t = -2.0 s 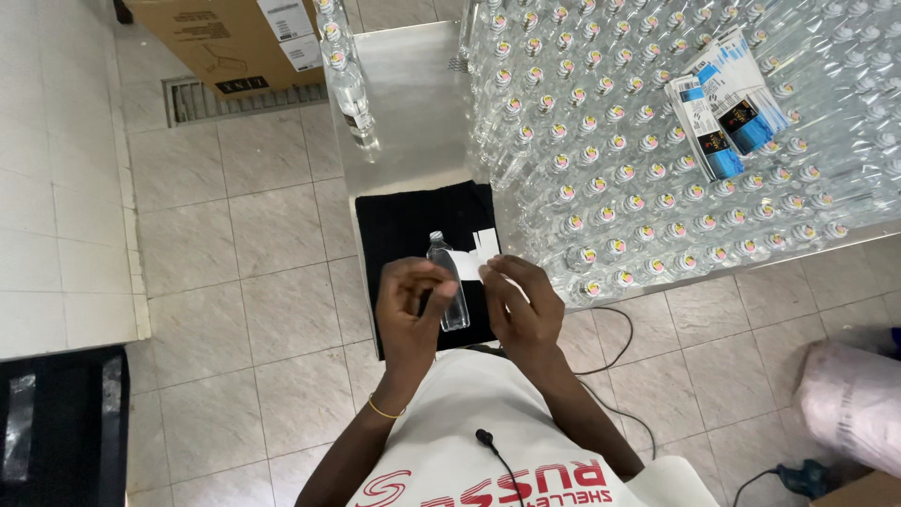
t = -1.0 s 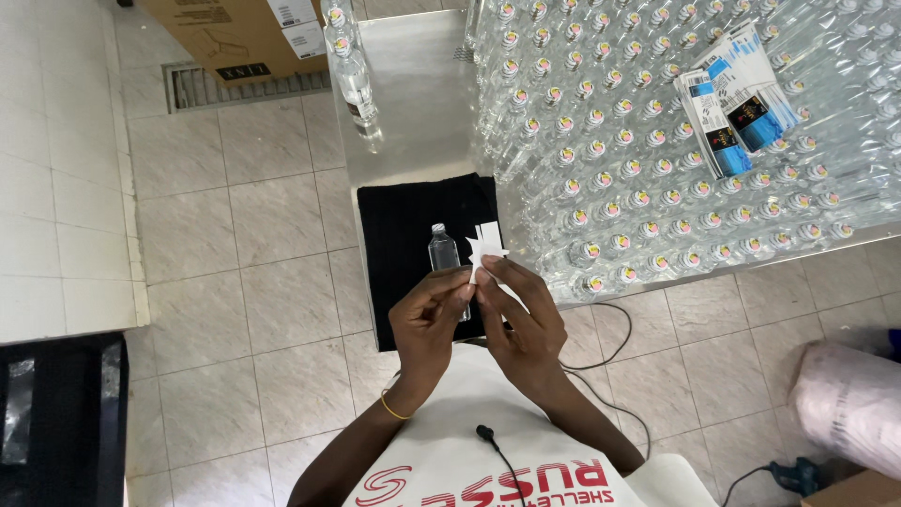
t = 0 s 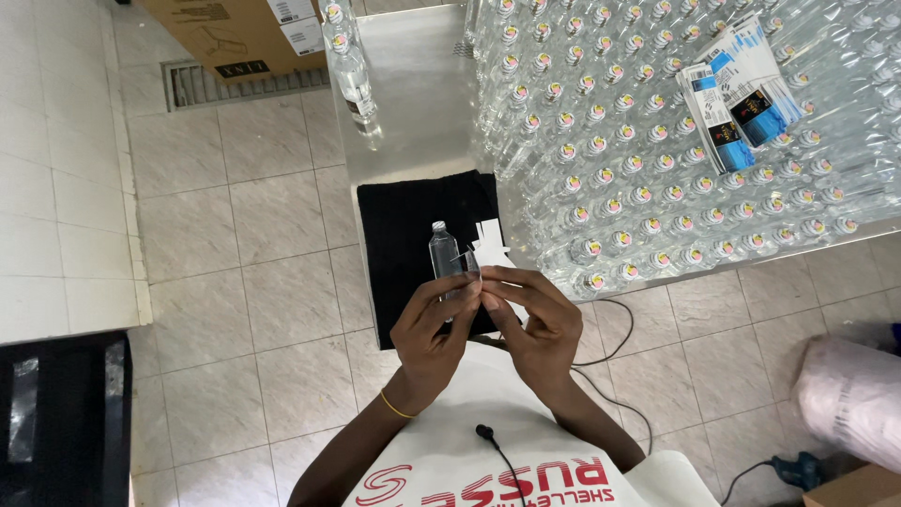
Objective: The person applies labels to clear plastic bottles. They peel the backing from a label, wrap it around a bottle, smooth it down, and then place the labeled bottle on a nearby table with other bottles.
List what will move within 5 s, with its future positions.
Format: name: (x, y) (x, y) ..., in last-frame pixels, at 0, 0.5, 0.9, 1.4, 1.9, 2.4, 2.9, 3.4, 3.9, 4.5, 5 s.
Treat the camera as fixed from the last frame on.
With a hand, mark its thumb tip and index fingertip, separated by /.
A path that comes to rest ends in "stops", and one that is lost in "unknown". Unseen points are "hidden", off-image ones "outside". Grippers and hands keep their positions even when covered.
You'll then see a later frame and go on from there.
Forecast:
blue, black and white label: (472, 263) (477, 267) (479, 270) (480, 273) (474, 241) (498, 211) (471, 208) (467, 210) stops

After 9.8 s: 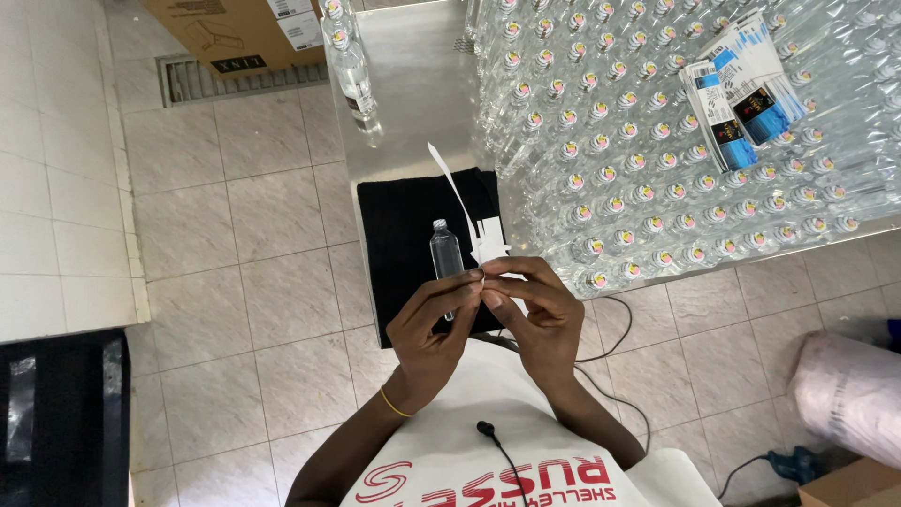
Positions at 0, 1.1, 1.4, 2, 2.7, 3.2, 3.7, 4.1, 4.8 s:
blue, black and white label: (463, 210) (478, 273) (490, 297) (484, 304) (504, 281) (509, 272) (509, 258) (493, 241) (494, 235)
left hand: (481, 293)/(482, 285) (466, 273)/(458, 250) (475, 281)/(473, 259) (478, 273)/(481, 270) (481, 279)/(489, 281) (485, 274)/(492, 276) (496, 281)/(493, 269) (496, 275)/(496, 269) (505, 285)/(510, 262)
right hand: (485, 293)/(484, 283) (481, 284)/(481, 263) (494, 275)/(492, 265) (491, 274)/(489, 270) (501, 285)/(500, 280) (506, 287)/(503, 286) (520, 267)/(520, 263) (499, 279)/(501, 269) (505, 278)/(505, 267)

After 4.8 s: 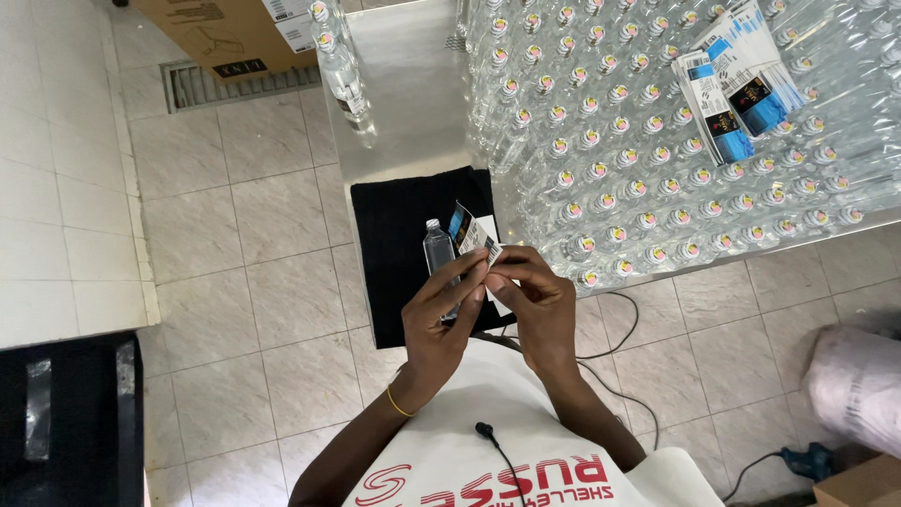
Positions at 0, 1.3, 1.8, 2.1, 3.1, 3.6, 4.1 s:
blue, black and white label: (474, 237) (488, 244) (487, 246) (487, 246) (493, 249) (484, 261) (472, 262)
left hand: (485, 286)/(488, 263) (482, 289)/(488, 265) (484, 291)/(490, 269) (485, 293)/(490, 271) (483, 288)/(490, 262) (476, 279)/(477, 269) (470, 285)/(480, 282)

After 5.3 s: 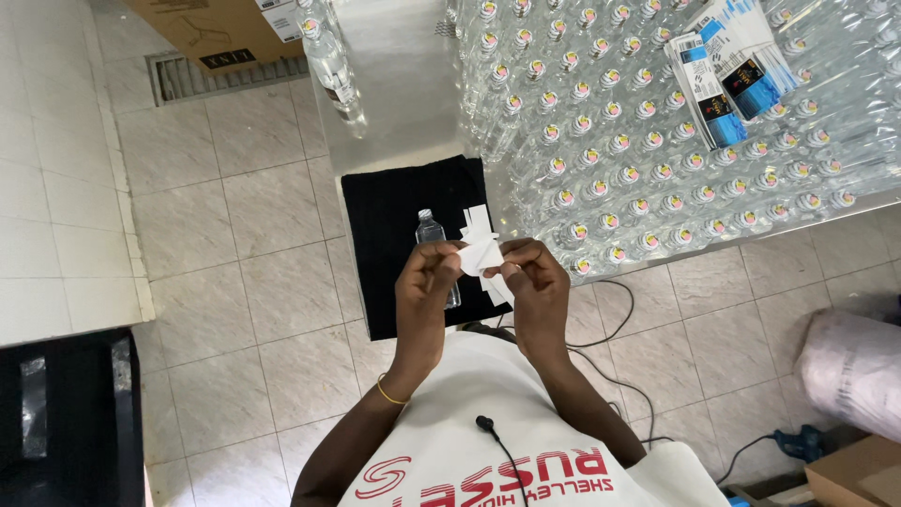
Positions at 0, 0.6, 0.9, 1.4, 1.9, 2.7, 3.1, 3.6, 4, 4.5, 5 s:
blue, black and white label: (479, 258) (462, 265) (443, 252) (465, 258) (464, 222) (444, 246) (385, 244) (413, 272) (441, 284) stops
white label backing strip: (494, 283) (497, 274) (486, 265) (476, 267) (531, 249) (506, 274) stops
left hand: (451, 258)/(456, 256) (461, 246)/(470, 234) (408, 243)/(417, 242) (466, 257)/(477, 234) (423, 198)/(439, 204) (440, 254)/(449, 252) (396, 253)/(398, 251) (421, 273)/(419, 274) (423, 280)/(419, 278) (426, 286)/(424, 287) (429, 291)/(424, 295)
right hand: (504, 262)/(506, 268) (487, 261)/(488, 245) (493, 249)/(489, 242) (477, 255)/(471, 248) (586, 257)/(581, 249) (444, 317)/(432, 308) (458, 295)/(454, 289) (448, 282)/(447, 280) (472, 277)/(472, 279) (476, 277)/(473, 289) (454, 275)/(457, 286)

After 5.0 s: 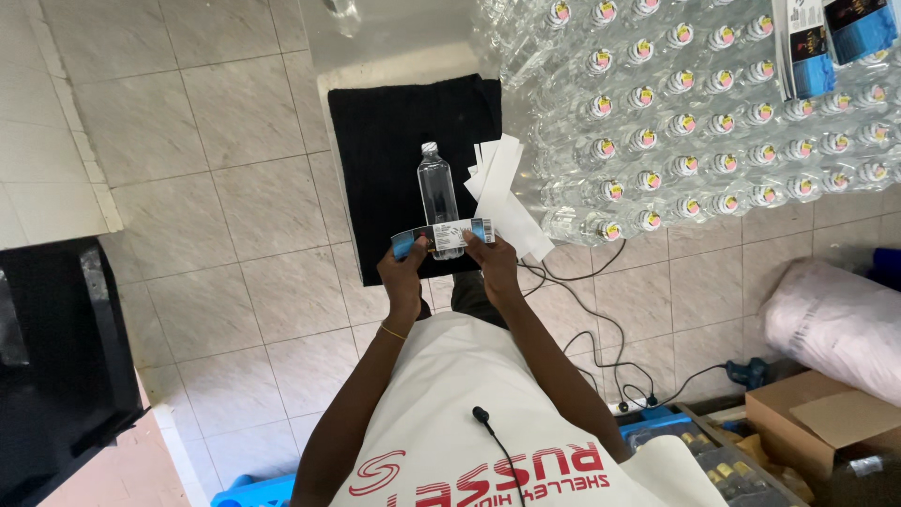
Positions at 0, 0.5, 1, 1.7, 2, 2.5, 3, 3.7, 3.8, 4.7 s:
clear plastic bottle: (439, 201) (439, 201) (439, 201) (439, 201) (435, 202) (391, 210) (384, 242) (397, 234) (403, 218) (467, 296)
blue, black and white label: (443, 235) (442, 236) (442, 236) (445, 232) (451, 228) (440, 214) (427, 247) (422, 261) (422, 241) (447, 266)
left hand: (429, 236)/(423, 240) (425, 236)/(421, 237) (424, 238)/(420, 235) (435, 233)/(430, 233) (413, 225)/(425, 227) (383, 159)/(358, 150) (414, 199)/(386, 172) (446, 189)/(430, 135) (441, 160)/(409, 112) (480, 269)/(468, 226)
right hand: (460, 223)/(462, 234) (462, 225)/(464, 238) (461, 226)/(466, 239) (442, 233)/(465, 221) (451, 241)/(482, 213) (452, 259)/(480, 211) (405, 268)/(428, 191) (397, 229)/(427, 130) (404, 218)/(427, 130) (424, 292)/(468, 227)

